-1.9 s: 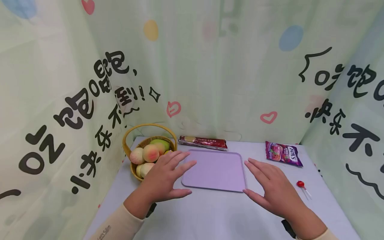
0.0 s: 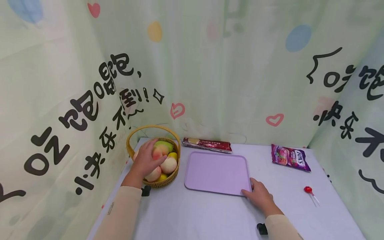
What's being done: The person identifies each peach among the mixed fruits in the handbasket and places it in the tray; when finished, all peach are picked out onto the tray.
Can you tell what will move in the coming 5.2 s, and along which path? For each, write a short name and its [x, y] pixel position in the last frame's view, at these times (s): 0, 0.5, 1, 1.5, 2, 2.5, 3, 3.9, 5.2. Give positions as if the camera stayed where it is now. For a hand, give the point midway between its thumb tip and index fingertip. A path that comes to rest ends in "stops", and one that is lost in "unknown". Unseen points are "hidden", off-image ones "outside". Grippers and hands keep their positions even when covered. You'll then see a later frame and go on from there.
yellow-orange peach with pink blush: [157, 153] [156, 153] [157, 153] [157, 154] [156, 154] [153, 153] [153, 152] [155, 150] [174, 151]
left hand: [168, 147] [166, 148] [165, 150] [166, 152] [165, 152] [163, 150] [164, 148] [167, 147] [185, 149]

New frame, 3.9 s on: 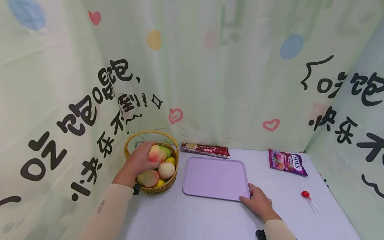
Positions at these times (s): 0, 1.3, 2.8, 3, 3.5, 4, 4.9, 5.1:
yellow-orange peach with pink blush: [154, 154] [173, 155] [191, 156] [193, 156] [198, 157] [202, 158] stops
left hand: [165, 152] [183, 154] [200, 156] [202, 156] [206, 157] [208, 158] stops

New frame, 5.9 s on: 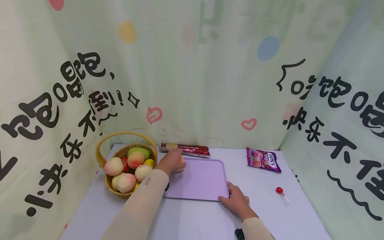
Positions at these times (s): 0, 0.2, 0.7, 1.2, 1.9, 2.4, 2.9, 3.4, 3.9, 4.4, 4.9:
left hand: [190, 156] [192, 157] [200, 162] [206, 164] [198, 164] [178, 155] [152, 150] [137, 150] [129, 152] [130, 155] [129, 159]

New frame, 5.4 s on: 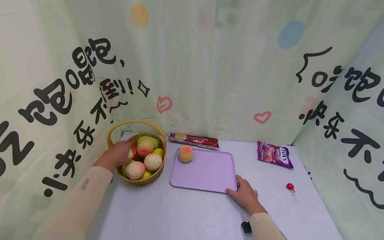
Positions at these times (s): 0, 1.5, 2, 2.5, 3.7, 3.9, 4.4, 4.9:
pale cream peach with pink speckles: [128, 153] [127, 154] [124, 152] [123, 151] [128, 146] [132, 146] [143, 145] [156, 146]
left hand: [139, 151] [138, 152] [136, 150] [134, 148] [140, 143] [145, 143] [156, 142] [170, 142]

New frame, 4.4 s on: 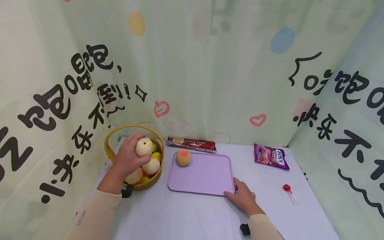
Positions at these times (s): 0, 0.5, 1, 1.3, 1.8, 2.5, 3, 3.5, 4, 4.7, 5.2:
pale cream peach with pink speckles: [143, 147] [157, 147] [170, 149] [179, 151] [190, 155] [200, 157] [202, 158] [203, 160] [202, 162] stops
left hand: [155, 145] [168, 145] [180, 147] [190, 150] [200, 153] [210, 155] [212, 157] [212, 158] [212, 160] [210, 162] [211, 164]

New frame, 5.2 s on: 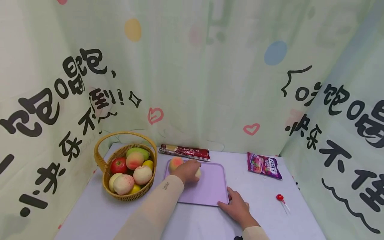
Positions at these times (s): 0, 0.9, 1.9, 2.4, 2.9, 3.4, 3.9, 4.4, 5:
left hand: [205, 172] [203, 170] [213, 174] [221, 178] [211, 172] [196, 169] [179, 165] [162, 164] [145, 168]

